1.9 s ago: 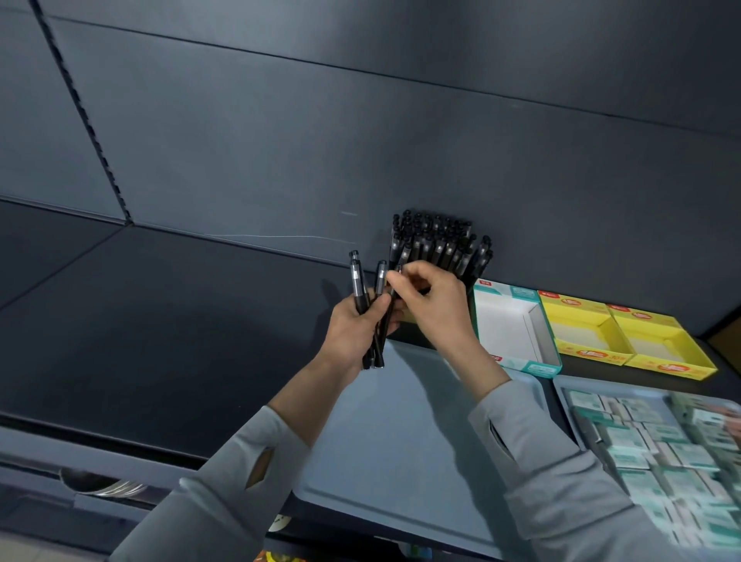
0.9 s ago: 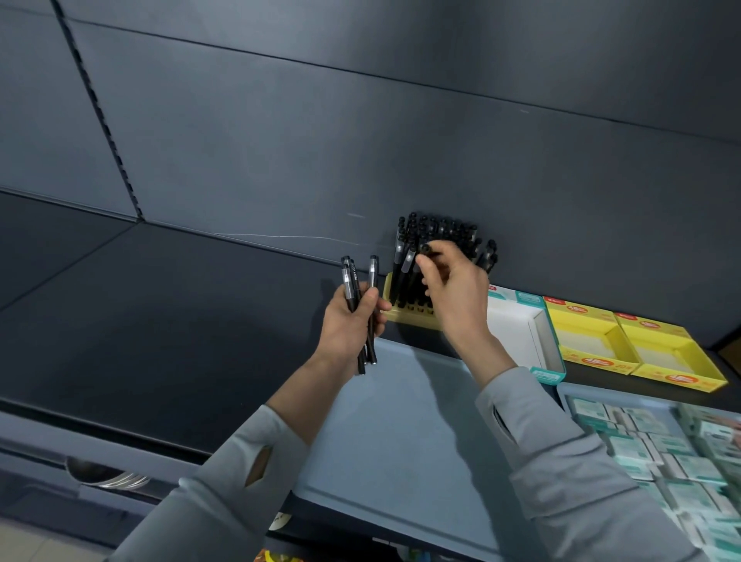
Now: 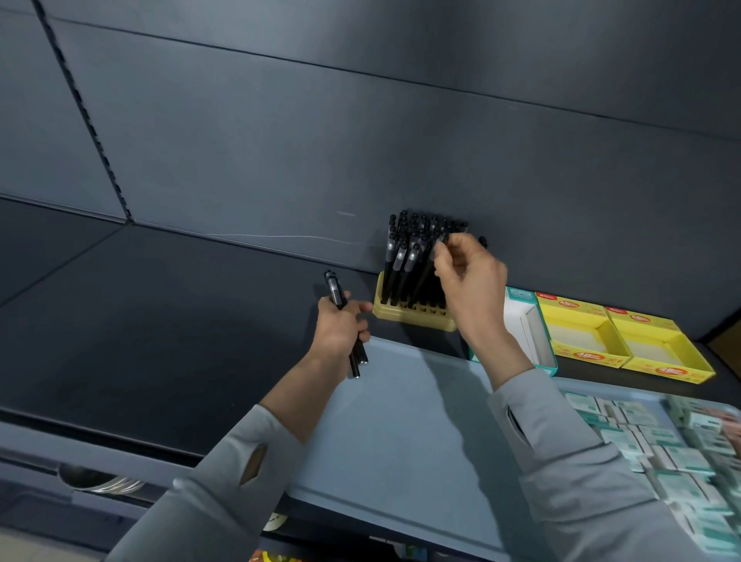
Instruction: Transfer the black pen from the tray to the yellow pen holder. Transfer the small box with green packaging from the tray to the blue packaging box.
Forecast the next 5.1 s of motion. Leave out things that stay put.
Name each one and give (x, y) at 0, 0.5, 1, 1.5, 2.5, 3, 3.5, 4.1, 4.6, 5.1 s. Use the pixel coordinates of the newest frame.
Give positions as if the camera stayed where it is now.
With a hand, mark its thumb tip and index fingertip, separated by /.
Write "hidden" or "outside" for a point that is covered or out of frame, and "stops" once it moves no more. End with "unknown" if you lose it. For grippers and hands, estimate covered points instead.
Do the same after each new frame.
bunch of black pens: (346, 322) (356, 313) (381, 315) (356, 315) (387, 307) hidden hidden hidden hidden hidden
black pen: hidden (366, 305) (403, 308) (438, 275) hidden hidden hidden hidden hidden hidden
black pen: hidden hidden hidden hidden (438, 297) (445, 281) hidden hidden hidden hidden
black pen: hidden hidden hidden hidden hidden (375, 317) (412, 326) (466, 276) (453, 278) hidden
left hand: (355, 305)/(352, 297) (364, 290)/(366, 289) (399, 293)/(409, 288) (360, 297)/(360, 292) (400, 298)/(411, 292) (375, 293)/(391, 287) (426, 300)/(437, 299) (406, 278)/(416, 241) stops
right hand: (441, 244)/(440, 250) (424, 256)/(428, 253) (410, 268)/(416, 283) (448, 242)/(447, 249) (455, 264)/(456, 278) (446, 261)/(445, 271) (426, 278)/(426, 281) (478, 246)/(473, 250) (455, 253)/(454, 254) (465, 269)/(470, 243)

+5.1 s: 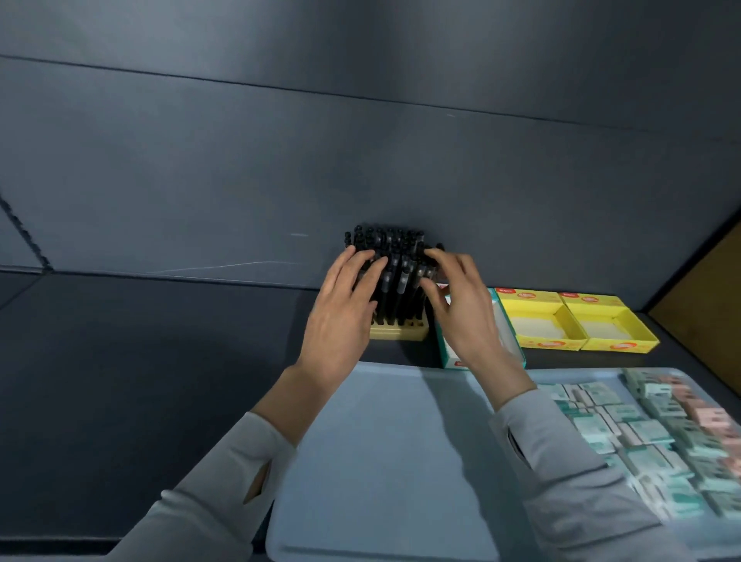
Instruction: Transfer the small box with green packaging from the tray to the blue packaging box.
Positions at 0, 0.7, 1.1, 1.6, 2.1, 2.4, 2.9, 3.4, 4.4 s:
handful of small green-and-white boxes: hidden hidden hidden hidden (593, 425) (585, 413) (554, 397) (549, 365) (420, 357)
small stack of green-and-white boxes: hidden hidden hidden (624, 416) (628, 418) (639, 398) (623, 367) (555, 356) hidden
left hand: (366, 300)/(376, 257) (603, 432)/(579, 377) (640, 489)/(587, 407) (628, 445)/(582, 396) (624, 452)/(586, 407) (610, 447)/(585, 405) (575, 404)/(546, 385) (540, 338)/(559, 346) (439, 343)/(431, 341)
right hand: (426, 280)/(428, 252) (624, 387)/(603, 371) (658, 478)/(620, 419) (634, 450)/(607, 406) (633, 446)/(618, 415) (630, 427)/(622, 398) (618, 371)/(610, 370) (556, 342)/(537, 355) (463, 324)/(454, 327)

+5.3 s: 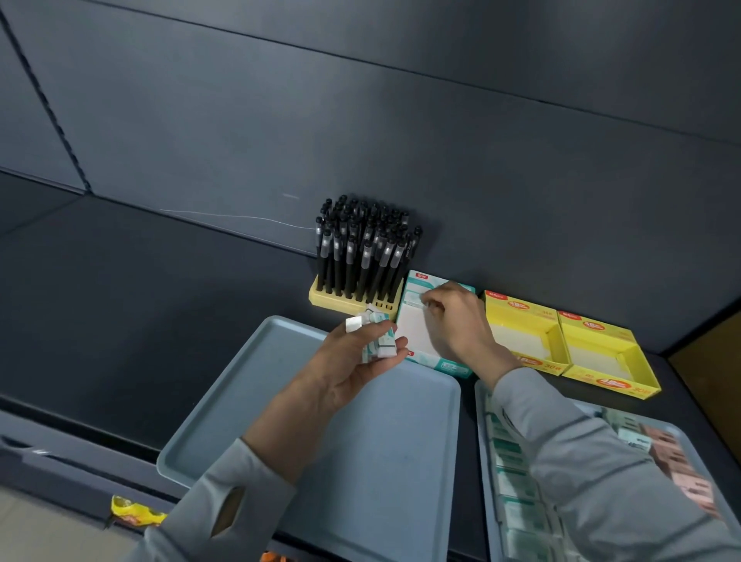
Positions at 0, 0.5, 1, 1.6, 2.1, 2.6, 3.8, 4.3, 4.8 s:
handful of small green-and-white boxes: (374, 336) (388, 331) (368, 330) (374, 323) (367, 314) (373, 322) (378, 332) stops
small green-and-white box: hidden (389, 310) (419, 308) (418, 305) (415, 307) stops
small green-and-white box: hidden hidden hidden hidden (420, 309) (412, 321) stops
left hand: (394, 328)/(391, 325) (413, 326)/(408, 318) (384, 320)/(383, 320) (391, 328)/(391, 315) (396, 321)/(386, 311) (392, 323)/(393, 321) (383, 324)/(380, 319) stops
right hand: (437, 302)/(425, 299) (401, 316)/(394, 306) (419, 318)/(412, 302) (429, 304)/(421, 309) (430, 307)/(424, 290) (420, 328)/(425, 322) (414, 345)/(428, 326) (422, 350)/(426, 331) (416, 331)/(422, 319)

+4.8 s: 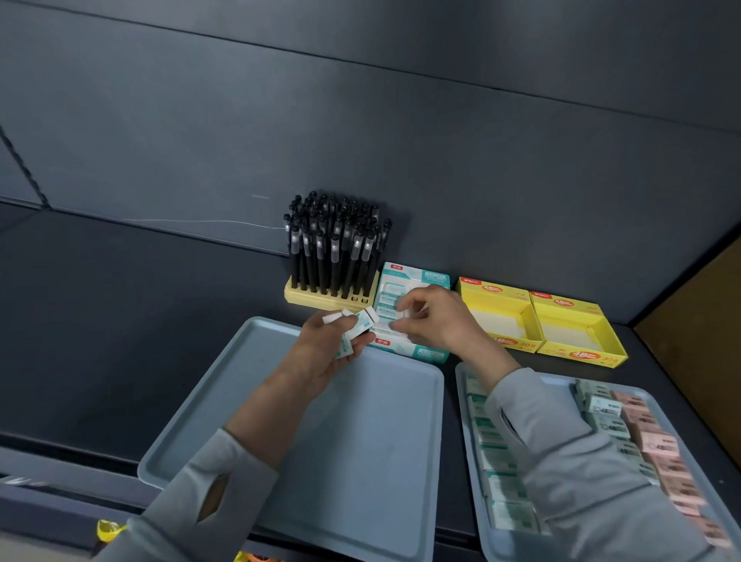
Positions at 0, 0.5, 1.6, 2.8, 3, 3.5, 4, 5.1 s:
small green-and-white box: hidden hidden (357, 317) (427, 296) (426, 296) (425, 295) hidden hidden
small green-and-white box: hidden hidden hidden (356, 320) (359, 316) (369, 311) (414, 291) (424, 305)
left hand: (359, 318)/(355, 315) (354, 313)/(351, 308) (365, 332)/(350, 312) (350, 312)/(362, 300) (350, 318)/(361, 294) (365, 316)/(368, 288) (395, 310)/(391, 290) (399, 324)/(388, 326)
right hand: (394, 322)/(400, 310) (422, 299)/(407, 287) (390, 316)/(392, 320) (440, 299)/(427, 288) (442, 298)/(425, 285) (435, 299)/(423, 295) (422, 289)/(424, 283) (432, 314)/(419, 307)

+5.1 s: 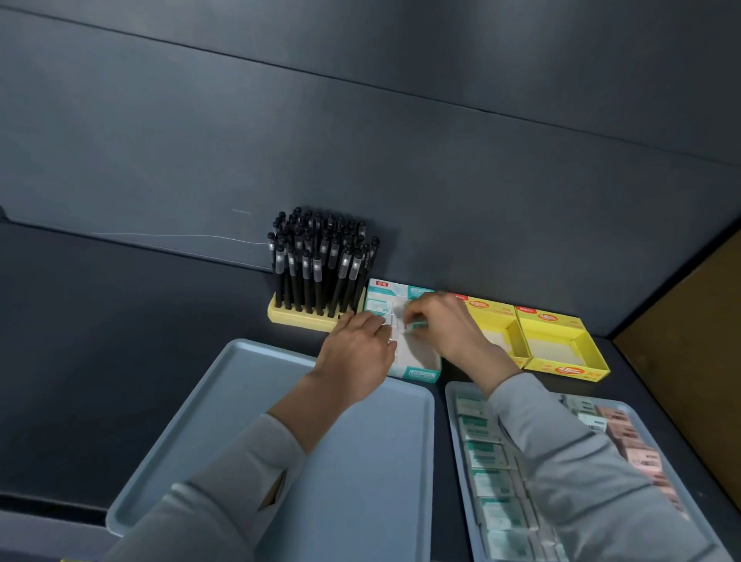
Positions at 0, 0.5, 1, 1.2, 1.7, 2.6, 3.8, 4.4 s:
handful of small green-and-white boxes: hidden hidden hidden hidden hidden (510, 433) (445, 361) (362, 327)
left hand: (388, 344)/(377, 344) (387, 343)/(375, 345) (538, 527)/(511, 423) (535, 544)/(500, 424) (536, 516)/(494, 398) (521, 469)/(490, 389) (466, 340)/(451, 328) (382, 325)/(369, 311)
right hand: (420, 332)/(407, 324) (449, 331)/(418, 324) (547, 441)/(534, 415) (557, 539)/(534, 459) (527, 466)/(514, 406) (527, 470)/(523, 420) (456, 363)/(439, 315) (442, 316)/(439, 300)

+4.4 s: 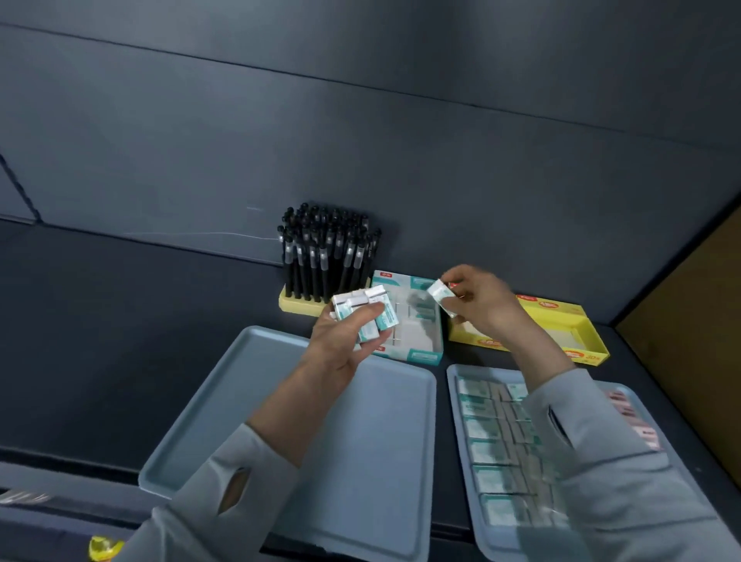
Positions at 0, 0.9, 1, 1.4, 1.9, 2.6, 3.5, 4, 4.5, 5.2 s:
handful of small green-and-white boxes: (366, 312) (361, 317) (363, 315) (355, 317) (360, 316) (357, 306) (361, 310) (366, 312) (344, 311) (361, 316)
small green-and-white box: (443, 297) (410, 315) hidden hidden hidden hidden hidden hidden hidden hidden
small green-and-white box: hidden hidden hidden hidden hidden (422, 314) (419, 340) stops
left hand: (385, 309)/(373, 298) (379, 312)/(369, 304) (382, 310)/(368, 302) (375, 301)/(372, 304) (364, 311)/(370, 303) (370, 293)/(364, 295) (362, 297)/(359, 296) (379, 300)/(374, 299) (350, 297)/(351, 300) (371, 302)/(376, 303)
right hand: (442, 302)/(440, 287) (410, 308)/(405, 315) (393, 294)/(390, 302) (421, 328)/(416, 320) (419, 337)/(412, 333) (413, 298)/(411, 296) (416, 345)/(404, 346) (392, 298)/(392, 289) (402, 307)/(397, 300) (388, 293)/(382, 283)

